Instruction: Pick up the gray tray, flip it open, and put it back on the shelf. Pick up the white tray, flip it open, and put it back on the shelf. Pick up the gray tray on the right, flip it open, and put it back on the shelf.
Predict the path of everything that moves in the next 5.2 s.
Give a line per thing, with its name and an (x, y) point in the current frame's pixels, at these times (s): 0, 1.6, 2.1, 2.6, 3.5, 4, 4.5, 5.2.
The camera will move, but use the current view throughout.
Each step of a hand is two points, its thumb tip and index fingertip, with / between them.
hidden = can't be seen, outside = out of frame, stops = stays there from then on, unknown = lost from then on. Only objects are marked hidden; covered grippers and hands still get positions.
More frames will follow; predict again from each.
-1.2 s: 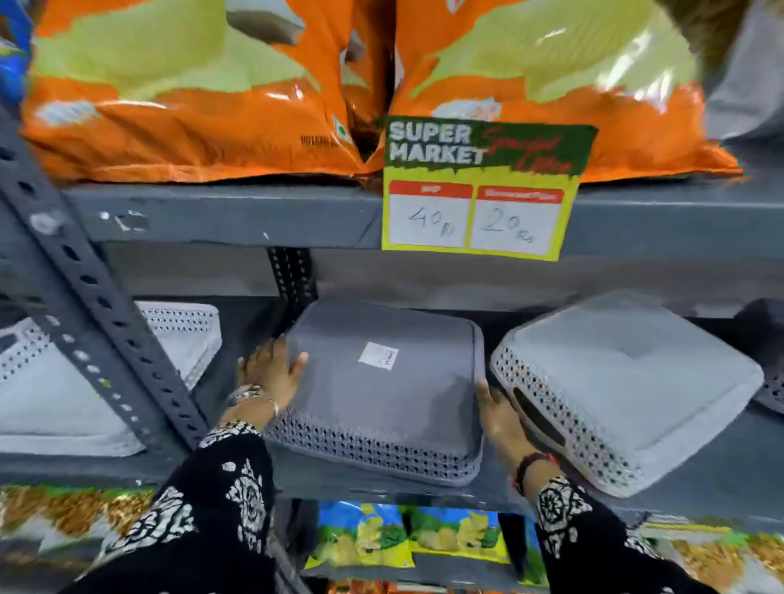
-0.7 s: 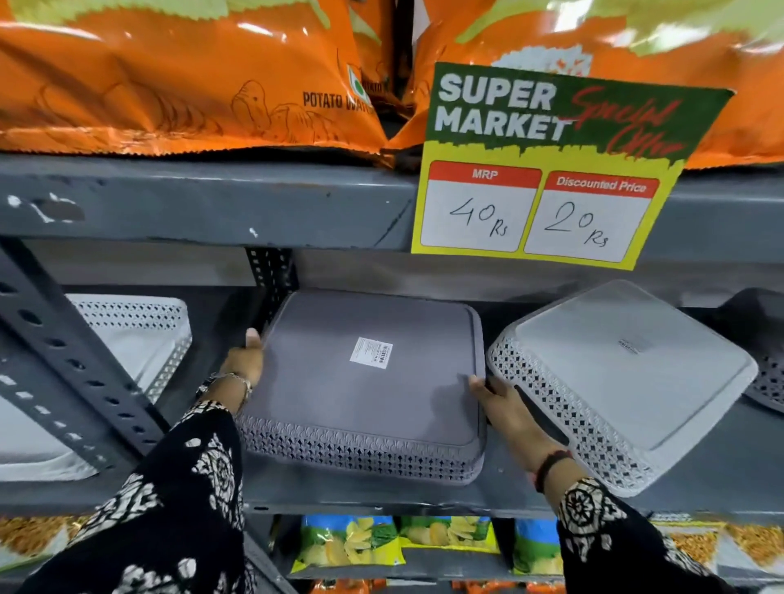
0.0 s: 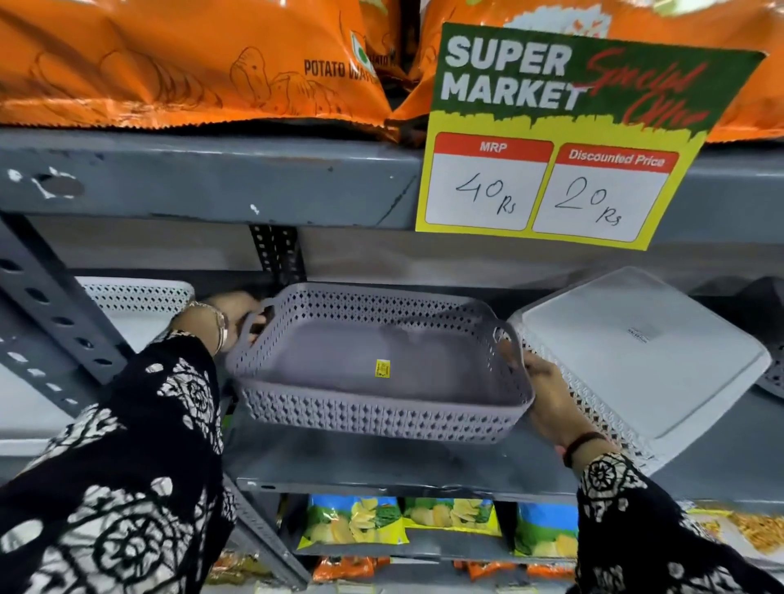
gray perforated plastic tray: (380, 361) (338, 375) stops
white perforated plastic tray: (637, 365) (644, 373) (623, 377) (702, 316) (651, 392) stops
gray perforated plastic tray: (766, 325) (766, 325) (766, 325) (766, 325) (766, 325) (766, 325) outside outside
left hand: (255, 310)/(265, 313) (549, 330)/(507, 329) (517, 340)/(510, 361) (550, 265)/(570, 293) (536, 320)/(515, 340) (710, 295)/(663, 274) outside/(762, 311) outside
right hand: (506, 357)/(486, 349) (736, 294)/(710, 294) (681, 337)/(674, 305) outside/(777, 294) (776, 374)/(746, 360) outside outside outside

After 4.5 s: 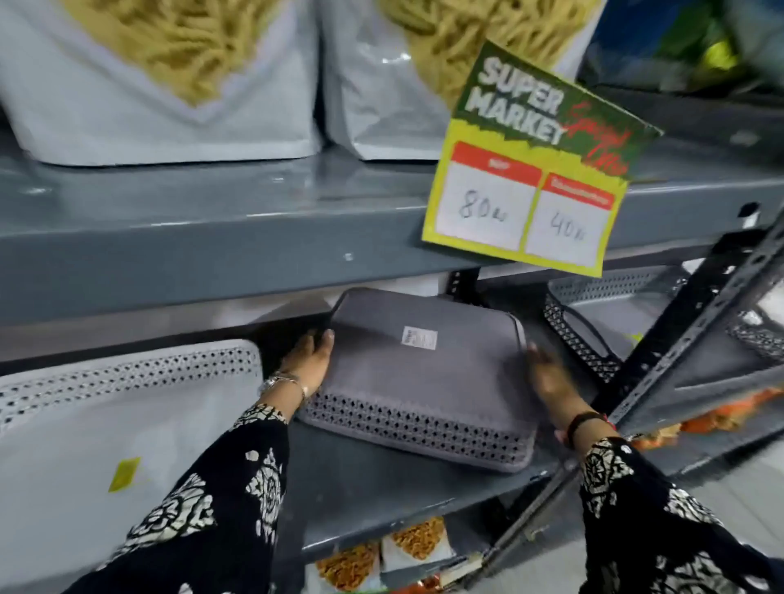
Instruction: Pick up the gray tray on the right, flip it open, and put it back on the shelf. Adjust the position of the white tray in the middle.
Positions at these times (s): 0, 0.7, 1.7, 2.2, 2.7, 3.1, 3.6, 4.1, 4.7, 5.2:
white perforated plastic tray: (110, 472) (110, 472) (110, 472) (110, 472) (110, 472) (97, 476) (97, 475) (114, 437) (102, 468) (94, 481)
gray perforated plastic tray: (419, 374) (414, 329) (414, 396) (418, 390) stops
left hand: (329, 330)/(312, 330) (250, 291)/(306, 302) (296, 340)/(287, 363) (242, 363)/(211, 330) outside outside outside outside outside outside
right hand: (530, 341)/(521, 343) (540, 298)/(523, 290) (511, 357)/(508, 352) (386, 344)/(388, 321) (254, 406)/(285, 369) (261, 402)/(272, 365) (265, 410)/(271, 371) (268, 374)/(272, 344) (264, 399)/(270, 364) (260, 409)/(268, 374)

